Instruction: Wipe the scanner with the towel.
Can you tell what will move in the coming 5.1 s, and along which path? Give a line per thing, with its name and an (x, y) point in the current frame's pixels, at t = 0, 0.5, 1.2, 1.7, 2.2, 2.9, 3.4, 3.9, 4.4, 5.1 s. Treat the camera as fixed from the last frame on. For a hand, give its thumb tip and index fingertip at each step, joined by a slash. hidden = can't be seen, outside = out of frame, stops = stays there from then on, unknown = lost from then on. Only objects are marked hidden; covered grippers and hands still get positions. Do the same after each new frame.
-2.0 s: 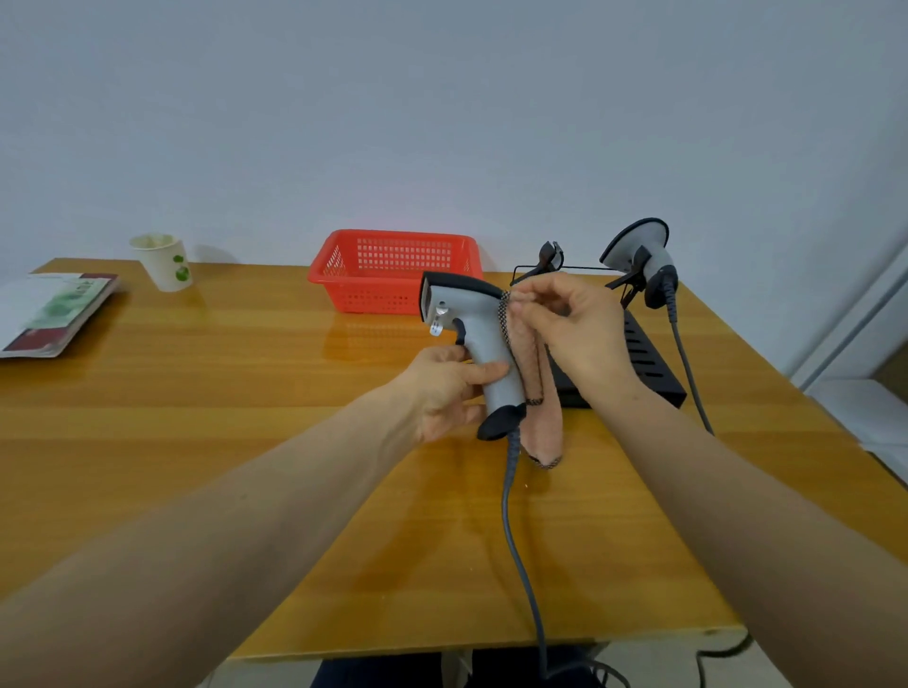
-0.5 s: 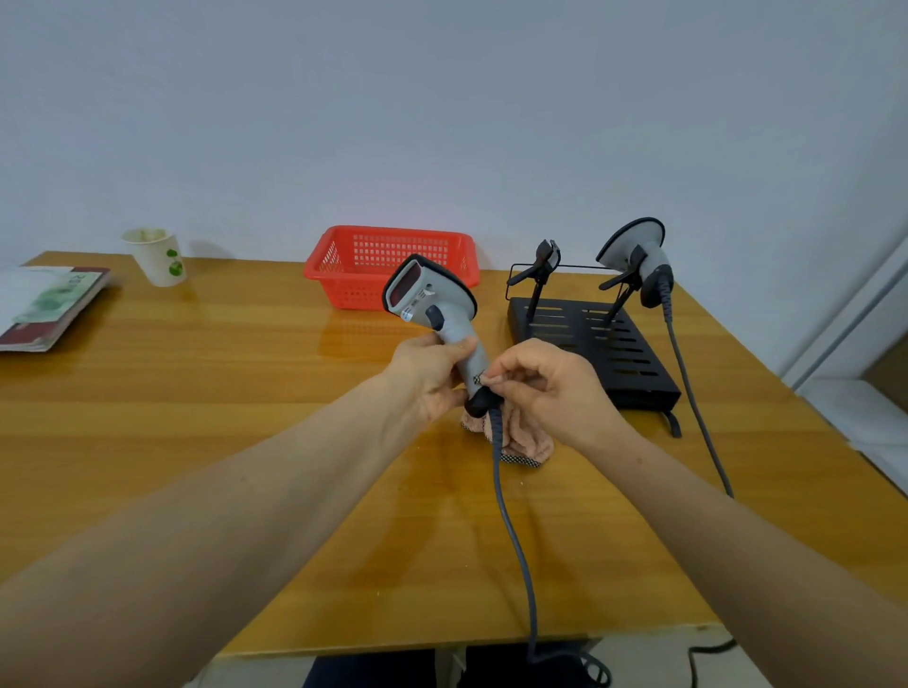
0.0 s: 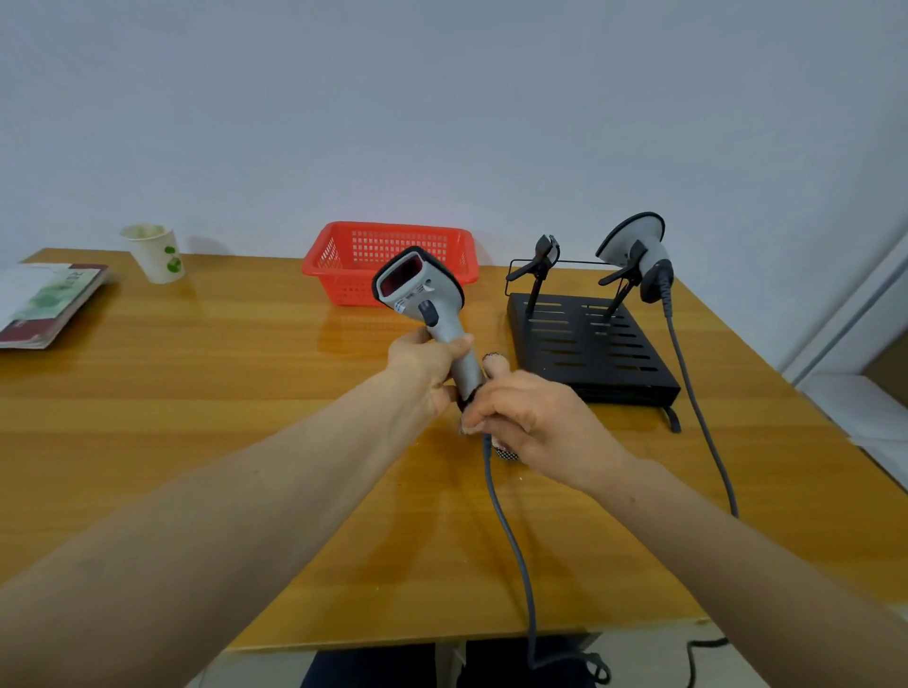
gray barcode scanner: (438, 312) (446, 302) (444, 310) (438, 313) (439, 310) (456, 305) (510, 283) (504, 285) (520, 267) (496, 285)
left hand: (473, 340)/(448, 329) (490, 330)/(457, 323) (491, 336)/(455, 333) (481, 338)/(458, 337) (479, 341)/(474, 335) (483, 331)/(486, 323) (515, 315)/(508, 313) (518, 289)/(511, 302) (516, 289)/(523, 294) (512, 287)/(507, 293)
right hand: (477, 424)/(466, 427) (476, 379)/(475, 366) (492, 416)/(491, 392) (506, 411)/(511, 398) (517, 397)/(515, 399) (491, 352)/(490, 362) (507, 331)/(518, 340) (492, 362)/(539, 306) (489, 354)/(538, 296) (524, 338)/(517, 331)

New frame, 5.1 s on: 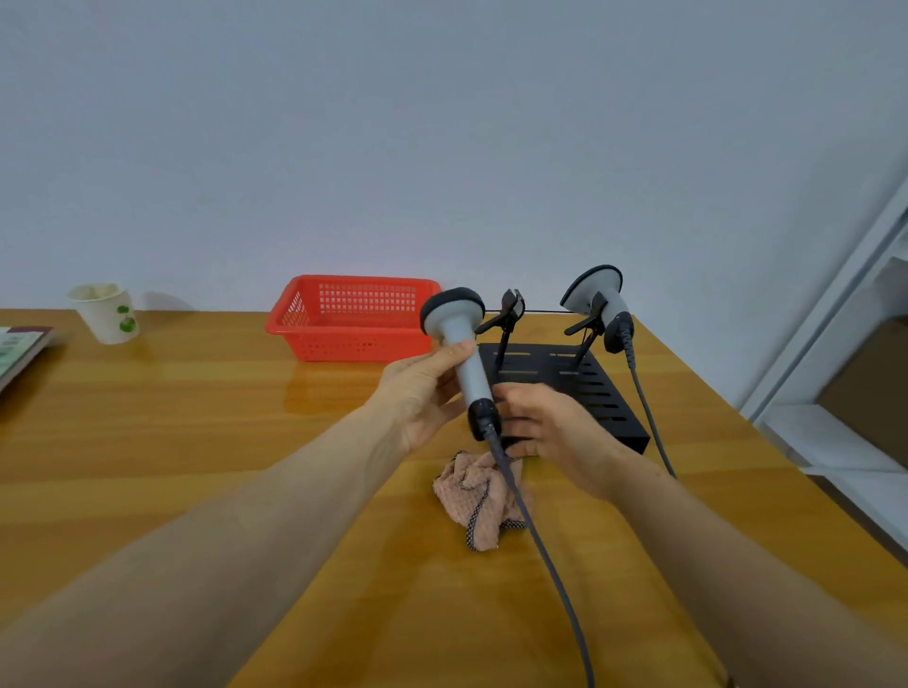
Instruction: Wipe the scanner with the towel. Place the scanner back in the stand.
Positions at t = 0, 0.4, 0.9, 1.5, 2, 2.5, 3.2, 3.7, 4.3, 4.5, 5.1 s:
gray barcode scanner: (461, 348) (406, 369) (417, 370) (431, 379) (438, 376) (455, 370) (558, 274) (528, 262) (525, 267) (521, 272) (514, 278)
pink towel: (480, 496) (465, 507) (500, 469) (492, 502) (496, 495) (496, 507) stops
left hand: (477, 349)/(472, 355) (424, 371)/(418, 379) (439, 370)/(422, 381) (455, 381)/(438, 389) (456, 373)/(445, 384) (474, 373)/(459, 377) (449, 321)/(472, 331) (474, 307)/(486, 303) (490, 303)/(507, 318) (489, 305)/(508, 320) (498, 323)/(505, 328)
right hand: (491, 402)/(485, 391) (470, 493)/(465, 495) (480, 402)/(471, 386) (480, 445)/(479, 444) (489, 425)/(486, 421) (532, 415)/(502, 399) (552, 317)/(558, 311) (522, 295)/(531, 294) (524, 300)/(527, 300) (521, 305)/(525, 308) (518, 308)/(523, 292)

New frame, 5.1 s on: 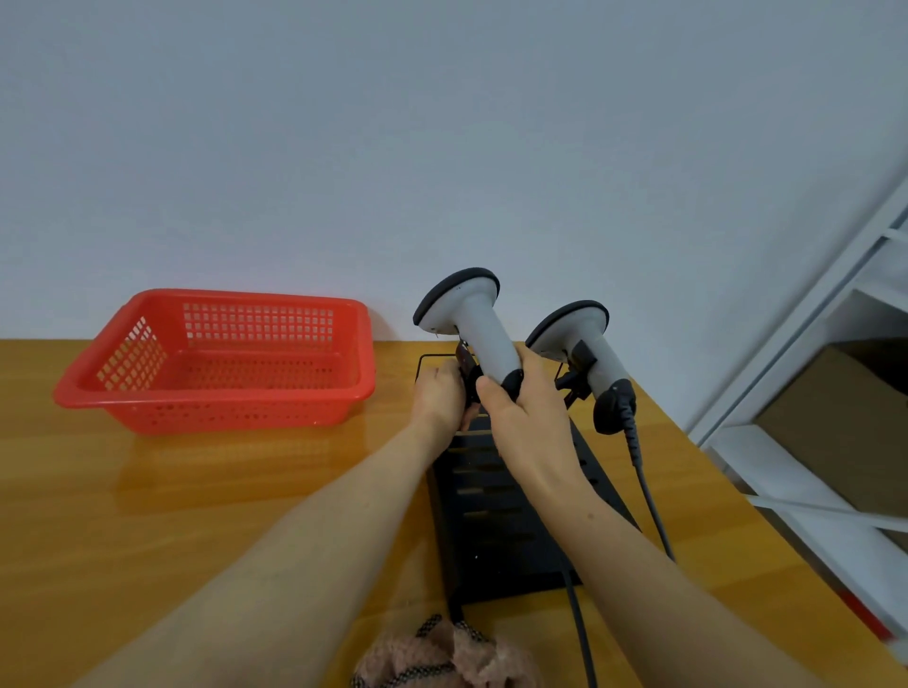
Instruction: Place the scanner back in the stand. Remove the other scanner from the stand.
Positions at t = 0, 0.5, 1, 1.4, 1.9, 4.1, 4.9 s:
gray barcode scanner: (589, 353) (589, 353) (589, 353) (589, 353) (589, 353) (631, 317) (646, 317)
left hand: (449, 375)/(460, 388) (447, 368)/(462, 387) (434, 331)/(455, 372) (417, 280)/(452, 303) (563, 336)/(555, 343) (556, 369)/(571, 380) (659, 310)/(619, 361)
right hand: (484, 373)/(491, 346) (469, 388)/(531, 324) (453, 385)/(511, 322) (553, 353)/(574, 315) (642, 373)/(630, 370) (658, 353)/(691, 319) (669, 392)/(760, 318)

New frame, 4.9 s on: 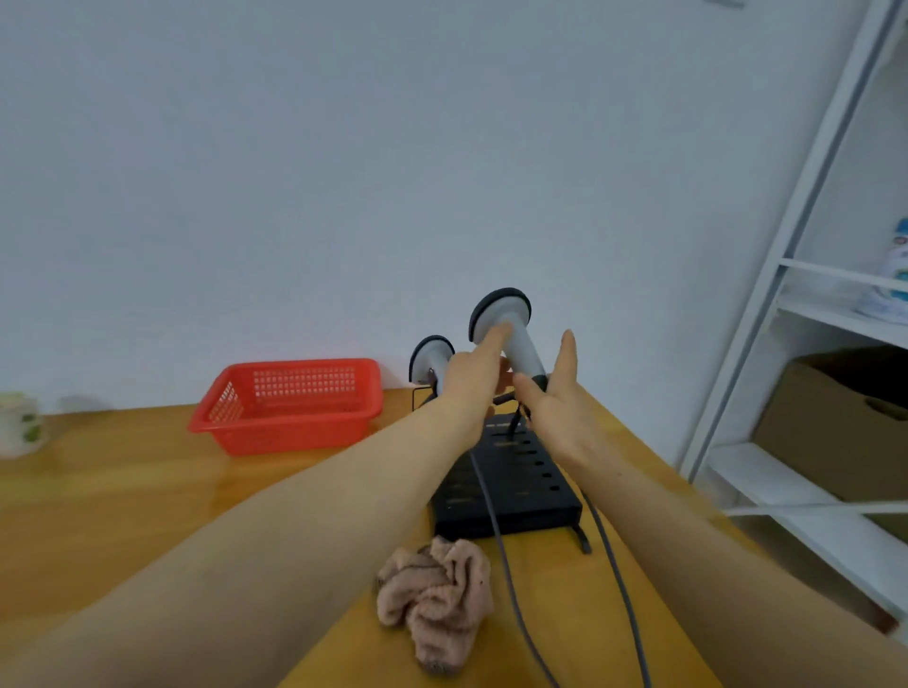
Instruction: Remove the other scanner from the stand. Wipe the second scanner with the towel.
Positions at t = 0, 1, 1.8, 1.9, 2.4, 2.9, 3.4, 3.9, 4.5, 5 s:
gray barcode scanner: (512, 333) (411, 425) (369, 465) (366, 465) (366, 461) (370, 459) (373, 459) (432, 446) (497, 468) (391, 460)
left hand: (509, 327)/(510, 363) (366, 444)/(380, 461) (208, 371)/(308, 386) (205, 372)/(304, 386) (210, 370)/(304, 388) (210, 365)/(305, 386) (216, 363)/(311, 386) (287, 363)/(357, 395) (427, 523)/(435, 514) (416, 504)/(420, 477)
right hand: (516, 368)/(568, 325) (382, 435)/(387, 434) (327, 511)/(335, 495) (327, 514)/(333, 500) (329, 510)/(343, 500) (333, 508)/(350, 493) (334, 508)/(344, 491) (398, 488)/(409, 480) (476, 470)/(473, 485) (404, 391)/(381, 458)

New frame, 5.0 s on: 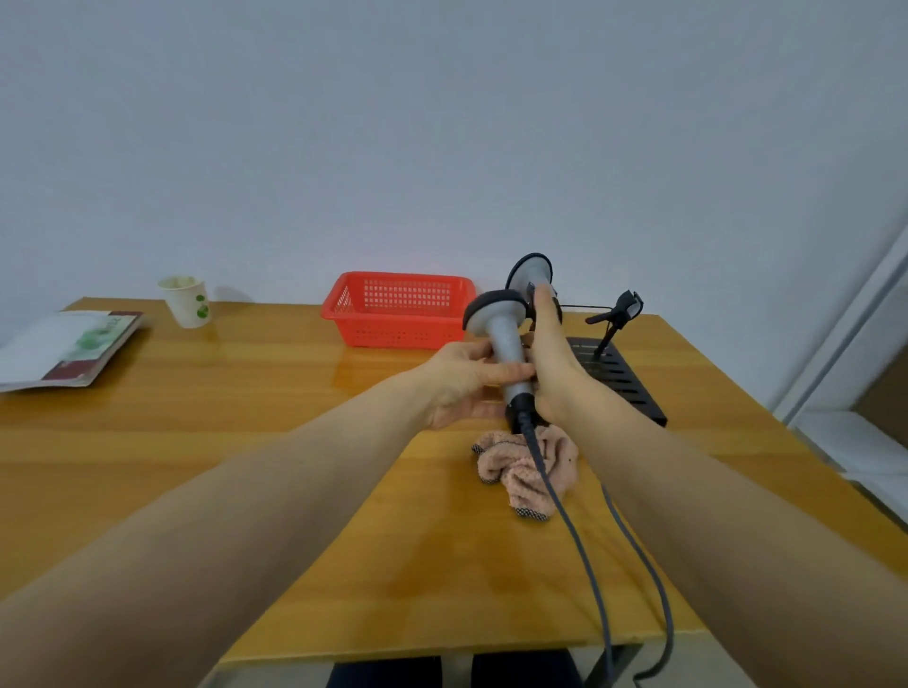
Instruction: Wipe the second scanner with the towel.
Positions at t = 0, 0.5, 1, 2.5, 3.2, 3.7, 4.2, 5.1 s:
gray barcode scanner: (505, 342) (447, 371) (435, 356) (450, 325) (446, 323) (434, 322) (428, 332) (425, 323)
pink towel: (526, 467) (529, 470) (522, 406) (468, 392) (467, 390) (461, 392) (467, 412) (473, 414)
left hand: (532, 372)/(531, 357) (463, 390)/(464, 388) (455, 383)/(451, 370) (466, 377)/(468, 354) (448, 344)/(457, 341) (450, 328)/(453, 342) (448, 334)/(445, 346) (440, 322)/(445, 336)
right hand: (527, 279)/(492, 344) (528, 430)/(529, 426) (517, 330)/(516, 343) (451, 344)/(460, 342) (452, 355)/(465, 338) (454, 369)/(453, 351) (459, 377)/(447, 374) (458, 349)/(446, 338)

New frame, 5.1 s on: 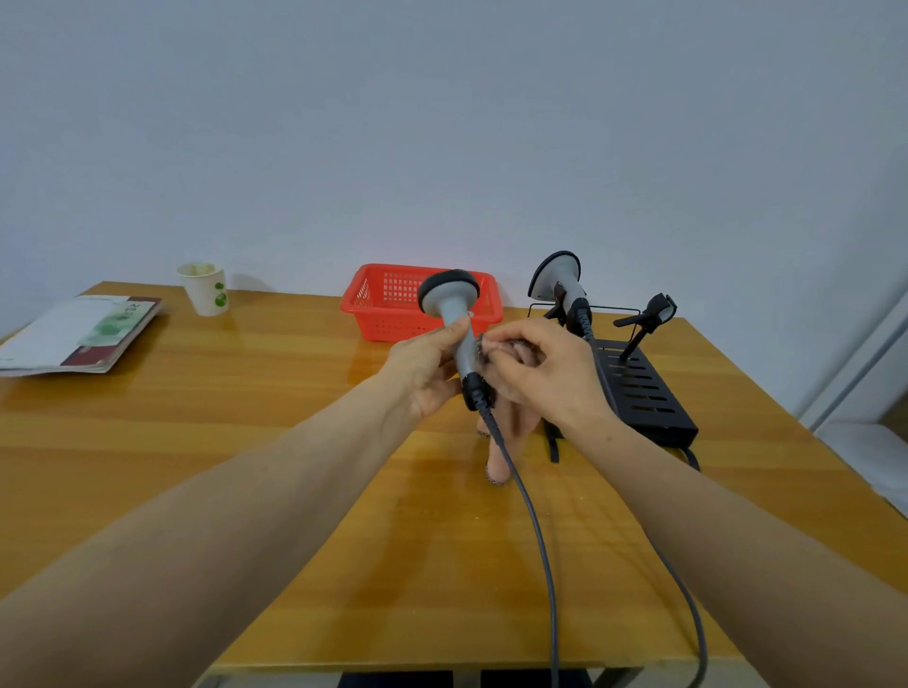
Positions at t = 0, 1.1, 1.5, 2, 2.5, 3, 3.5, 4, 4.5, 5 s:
gray barcode scanner: (457, 322) (459, 314) (451, 310) (445, 312) (462, 339) (423, 347) (431, 353) (448, 346) (454, 339) (448, 338)
pink towel: (509, 421) (491, 394) (501, 375) (482, 412) (491, 384) (500, 442) (504, 458) (496, 391) (490, 406) (481, 425)
left hand: (473, 322)/(476, 337) (476, 347)/(482, 321) (464, 340)/(470, 321) (457, 337)/(467, 320) (490, 364)/(485, 330) (444, 366)/(432, 350) (452, 375)/(435, 358) (471, 370)/(452, 348) (446, 342)/(468, 343) (453, 344)/(457, 351)
right hand: (493, 352)/(482, 339) (490, 299)/(481, 296) (498, 293)/(493, 287) (478, 359)/(465, 351) (465, 303)/(460, 301) (512, 417)/(501, 410) (481, 416)/(488, 416) (494, 322)/(491, 319) (464, 345)/(459, 343) (443, 390)/(449, 380)

